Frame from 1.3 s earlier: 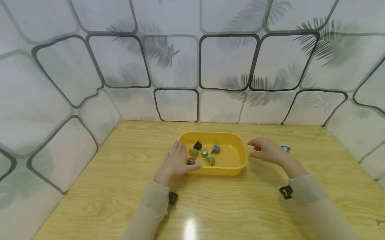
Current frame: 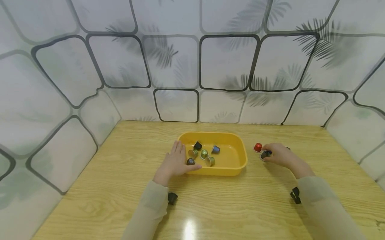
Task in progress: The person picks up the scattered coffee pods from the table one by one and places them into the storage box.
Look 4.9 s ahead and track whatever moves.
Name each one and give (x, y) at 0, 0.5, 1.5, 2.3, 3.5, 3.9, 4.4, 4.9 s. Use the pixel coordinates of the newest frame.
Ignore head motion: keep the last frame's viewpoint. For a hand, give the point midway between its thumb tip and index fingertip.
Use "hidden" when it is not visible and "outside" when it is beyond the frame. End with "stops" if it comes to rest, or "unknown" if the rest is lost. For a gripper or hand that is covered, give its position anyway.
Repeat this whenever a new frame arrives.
dark gray coffee pod: (265, 155) (264, 156) (265, 159) (264, 157) (244, 149) (236, 147) (230, 150) (226, 151)
right hand: (262, 154) (260, 157) (261, 162) (261, 158) (242, 151) (234, 149) (228, 151) (224, 152)

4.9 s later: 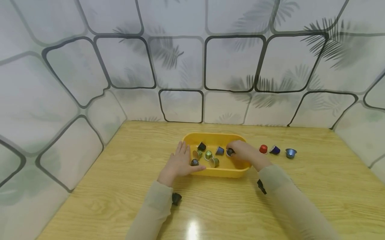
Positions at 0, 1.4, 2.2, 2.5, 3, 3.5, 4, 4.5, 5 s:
right hand: (228, 153) (229, 155) (229, 154) (228, 152) (231, 151) (244, 149) (259, 150) (267, 152) (276, 151)

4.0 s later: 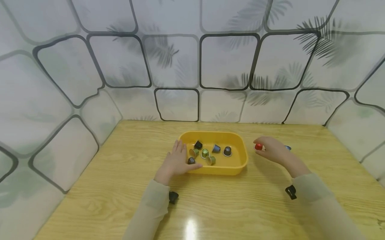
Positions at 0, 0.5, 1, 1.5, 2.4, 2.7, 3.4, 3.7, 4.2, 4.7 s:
metallic blue coffee pod: (288, 148) (288, 148) (288, 148) (288, 148) (284, 150) (283, 151) (283, 152) (283, 151) (275, 147) (260, 146)
right hand: (254, 148) (262, 149) (271, 148) (278, 148) (281, 150) (280, 151) (279, 153) (279, 152) (271, 147) (257, 146)

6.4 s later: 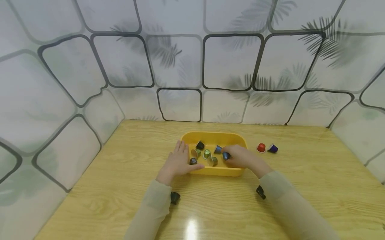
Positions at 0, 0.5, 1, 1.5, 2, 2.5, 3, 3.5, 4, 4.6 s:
right hand: (223, 157) (223, 160) (222, 159) (223, 160) (222, 160) (222, 159) (221, 157) (221, 157) (222, 155) (238, 148)

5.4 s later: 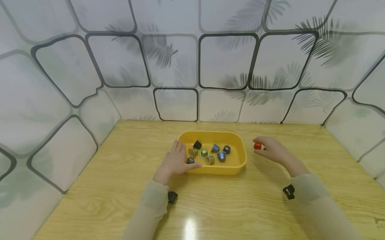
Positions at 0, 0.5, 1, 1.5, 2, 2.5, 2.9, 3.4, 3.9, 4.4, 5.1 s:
dark purple coffee pod: (269, 147) (269, 147) (269, 147) (269, 147) (268, 146) (268, 148) (268, 150) (269, 151) (270, 149) (264, 148) (250, 149)
right hand: (253, 146) (257, 147) (263, 145) (266, 143) (266, 145) (265, 149) (264, 152) (265, 153) (266, 150) (260, 150) (246, 150)

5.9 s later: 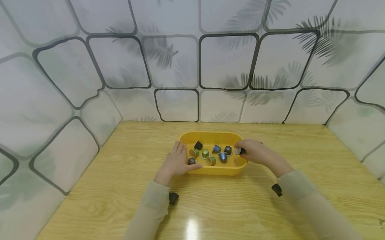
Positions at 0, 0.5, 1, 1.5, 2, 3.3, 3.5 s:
dark purple coffee pod: (240, 151) (236, 152) (233, 155) (231, 157) (231, 158) (236, 162) (236, 162)
right hand: (237, 152) (232, 154) (232, 157) (233, 158) (232, 158) (232, 152) (232, 149)

